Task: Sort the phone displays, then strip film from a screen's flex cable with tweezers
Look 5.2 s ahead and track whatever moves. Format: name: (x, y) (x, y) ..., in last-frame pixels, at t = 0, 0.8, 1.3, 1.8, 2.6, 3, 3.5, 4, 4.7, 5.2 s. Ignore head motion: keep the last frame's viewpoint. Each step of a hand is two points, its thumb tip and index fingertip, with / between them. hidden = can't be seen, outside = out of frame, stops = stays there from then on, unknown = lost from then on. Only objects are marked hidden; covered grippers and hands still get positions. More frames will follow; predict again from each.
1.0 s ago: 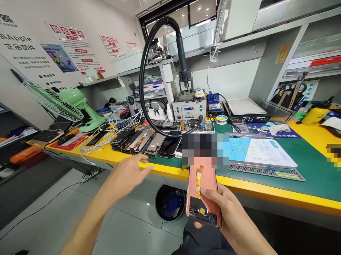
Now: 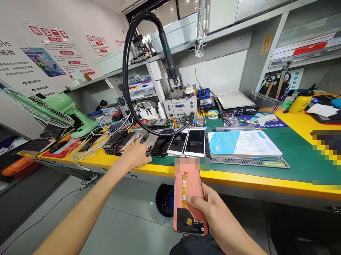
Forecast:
stack of pink-backed phone displays: (189, 197) (168, 187) (162, 190) (144, 192) (140, 178) (134, 150) (141, 146) (139, 147) (137, 156) (153, 187)
left hand: (149, 154)/(146, 149) (174, 193)/(173, 188) (168, 190)/(166, 188) (144, 180)/(151, 181) (141, 169)/(146, 172) (144, 150)/(137, 154) (151, 142)/(147, 144) (149, 142)/(146, 143) (141, 150)/(138, 153) (149, 181)/(150, 180)
right hand: (187, 196)/(184, 195) (172, 208)/(167, 206) (167, 216)/(158, 205) (140, 248)/(143, 195) (141, 216)/(140, 186) (148, 218)/(145, 191) (156, 209)/(152, 190) (150, 184)/(151, 177) (134, 162)/(132, 163) (151, 193)/(147, 198)

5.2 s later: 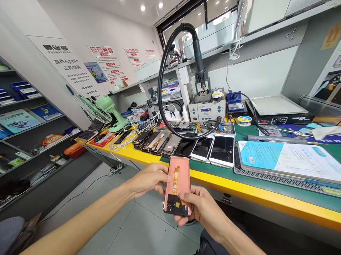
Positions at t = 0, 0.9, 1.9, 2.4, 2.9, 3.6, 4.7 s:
stack of pink-backed phone displays: (178, 186) (198, 196) (196, 200) (192, 199) (191, 198) (192, 196) (191, 195)
left hand: (174, 180)/(175, 180) (173, 156)/(171, 152) (188, 184)/(202, 183) (182, 184)/(191, 181) (180, 184)/(183, 185) (180, 186)/(182, 186) (175, 185)/(178, 185)
right hand: (177, 192)/(173, 196) (197, 202)/(192, 210) (203, 201)/(195, 211) (207, 201)/(198, 207) (207, 201)/(198, 206) (210, 197)/(202, 200) (213, 196)/(207, 194)

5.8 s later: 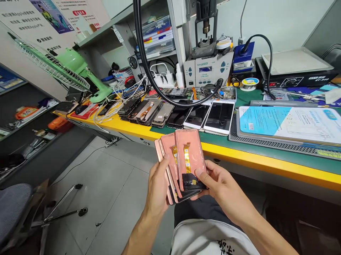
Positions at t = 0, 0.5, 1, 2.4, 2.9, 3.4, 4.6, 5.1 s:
stack of pink-backed phone displays: (183, 165) (182, 172) (183, 170) (182, 190) (175, 186) (164, 175) (160, 112) (160, 111)
left hand: (170, 153)/(177, 150) (167, 155)/(184, 152) (168, 155)/(183, 155) (172, 159)/(172, 149) (169, 157)/(170, 149) (156, 148)/(162, 140) (148, 127)/(146, 121) (151, 131)/(147, 118)
right hand: (194, 167)/(188, 169) (190, 174)/(183, 177) (193, 174)/(185, 172) (185, 186)/(165, 202) unknown

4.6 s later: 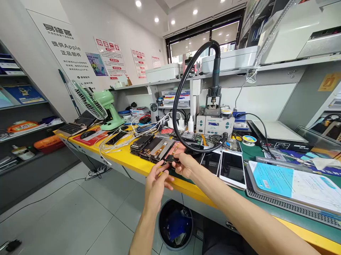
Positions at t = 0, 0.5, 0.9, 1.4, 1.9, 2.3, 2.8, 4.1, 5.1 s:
left hand: (168, 169)/(164, 161) (167, 172)/(164, 158) (166, 172)/(166, 156) (167, 171)/(167, 156) (167, 171)/(167, 157) (168, 169)/(167, 159) (178, 168)/(169, 168) (176, 166)/(171, 171) unknown

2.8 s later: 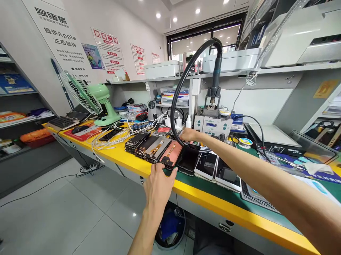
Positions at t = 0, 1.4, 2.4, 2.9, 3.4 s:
right hand: (177, 134)/(178, 134) (175, 141)/(177, 138) (278, 137)/(275, 138) (278, 144)/(276, 144) (276, 147)/(275, 149)

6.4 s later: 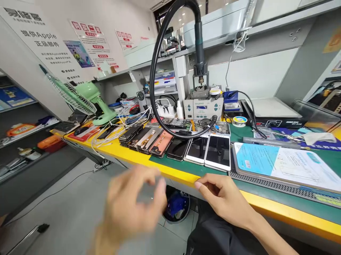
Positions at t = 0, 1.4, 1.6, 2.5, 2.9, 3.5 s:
silver-backed display with orange flex cable: (148, 138) hidden (217, 177) (265, 134) (260, 130) (234, 117)
right hand: (196, 183)/(198, 195) (200, 180)/(200, 191) (229, 167)/(227, 179) (272, 122)/(270, 128) (277, 117)/(278, 128) (309, 108)/(307, 111)

